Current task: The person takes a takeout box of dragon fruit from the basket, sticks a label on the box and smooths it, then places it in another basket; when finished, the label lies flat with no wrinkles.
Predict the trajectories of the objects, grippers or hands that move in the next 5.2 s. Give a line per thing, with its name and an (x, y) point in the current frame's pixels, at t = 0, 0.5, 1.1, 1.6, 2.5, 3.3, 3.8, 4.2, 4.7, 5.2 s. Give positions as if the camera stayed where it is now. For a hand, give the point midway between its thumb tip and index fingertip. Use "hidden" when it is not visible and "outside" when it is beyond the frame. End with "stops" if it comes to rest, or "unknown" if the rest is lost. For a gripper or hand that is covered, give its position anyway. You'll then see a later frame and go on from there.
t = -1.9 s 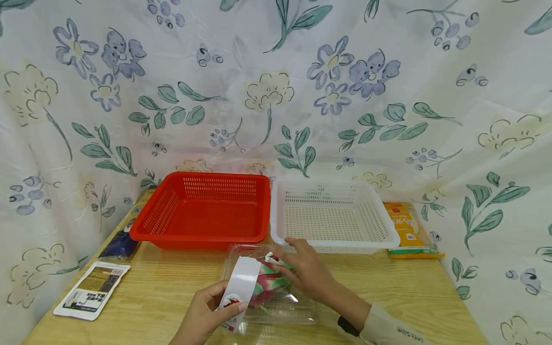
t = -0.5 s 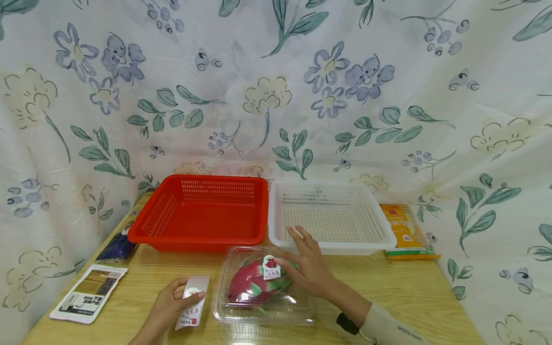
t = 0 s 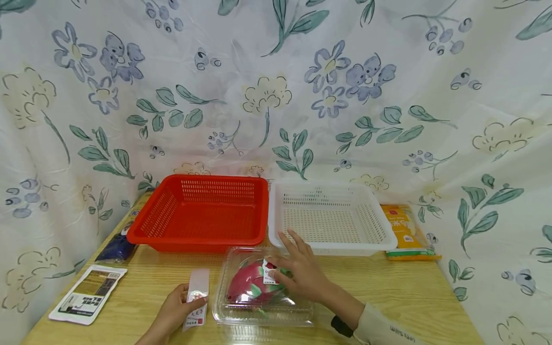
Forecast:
clear plastic box with dragon fruit: (264, 287) (264, 287) (264, 287) (264, 287) (268, 285) (269, 284) (269, 285) (270, 286) (271, 290) (273, 296)
white label backing strip: (198, 296) (205, 287) stops
left hand: (196, 294) (180, 280) (212, 277) (213, 275) (224, 283) (229, 285) (232, 286) (231, 288) (231, 291) (233, 298)
right hand: (263, 266) (265, 267) (279, 262) (302, 270) (304, 293) (299, 293) (299, 293) (300, 292) (299, 294) (305, 298)

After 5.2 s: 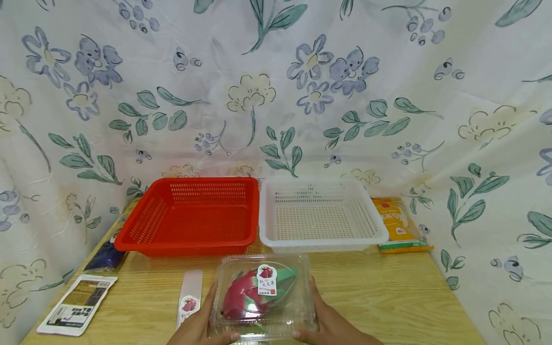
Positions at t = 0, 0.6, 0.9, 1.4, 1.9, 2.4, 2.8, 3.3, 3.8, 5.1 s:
clear plastic box with dragon fruit: (262, 297) (262, 298) (261, 295) (261, 293) (260, 291) (261, 288) (261, 286) (261, 283) (262, 277) (267, 263)
dragon fruit sticker label: (267, 280) (267, 280) (266, 277) (267, 275) (267, 273) (267, 270) (267, 268) (267, 265) (268, 260) (273, 245)
left hand: (223, 301) (221, 303) (219, 299) (220, 297) (220, 294) (218, 291) (219, 289) (220, 285) (221, 280) (225, 268)
right hand: (296, 296) (298, 297) (298, 297) (298, 296) (298, 293) (297, 290) (299, 288) (299, 286) (300, 281) (302, 268)

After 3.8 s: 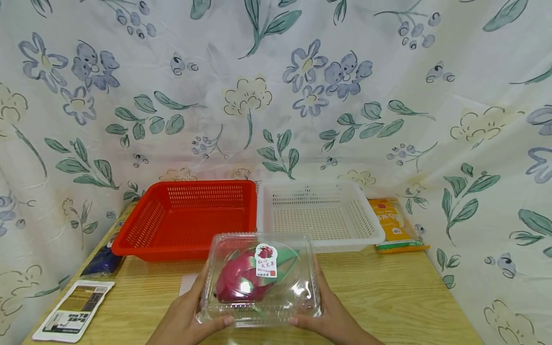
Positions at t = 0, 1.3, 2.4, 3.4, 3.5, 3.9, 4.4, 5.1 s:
clear plastic box with dragon fruit: (260, 278) (265, 264) (270, 259) (277, 248) (277, 248) (279, 245) (282, 236) (287, 229)
dragon fruit sticker label: (266, 261) (271, 246) (274, 241) (283, 232) (283, 232) (283, 229) (286, 221) (289, 214)
left hand: (219, 282) (223, 270) (226, 265) (235, 253) (236, 252) (237, 250) (240, 241) (245, 233)
right hand: (297, 281) (300, 268) (304, 260) (310, 250) (311, 250) (311, 247) (313, 239) (317, 230)

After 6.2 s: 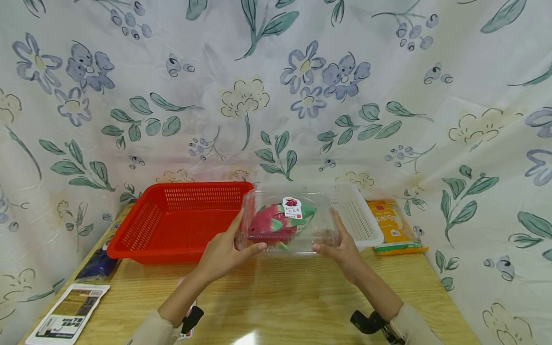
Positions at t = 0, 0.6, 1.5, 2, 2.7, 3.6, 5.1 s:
clear plastic box with dragon fruit: (289, 222) (291, 220) (298, 215) stops
dragon fruit sticker label: (292, 208) (294, 204) (303, 199) (304, 198) (304, 197) (303, 193) (300, 199)
left hand: (248, 225) (250, 222) (252, 232) (262, 237) (264, 233) stops
right hand: (318, 224) (320, 221) (327, 218) (328, 216) (327, 214) (327, 207) (324, 206)

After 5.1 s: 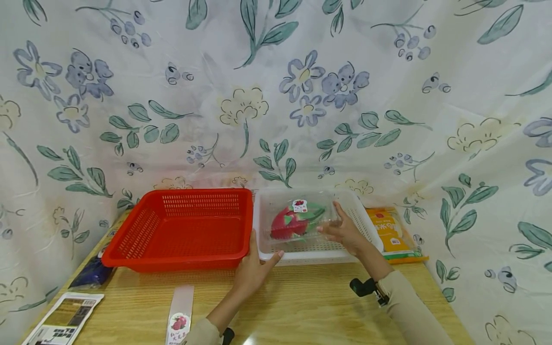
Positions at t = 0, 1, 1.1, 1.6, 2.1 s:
right hand: (323, 213) (320, 214) (320, 215) (321, 219) (324, 226)

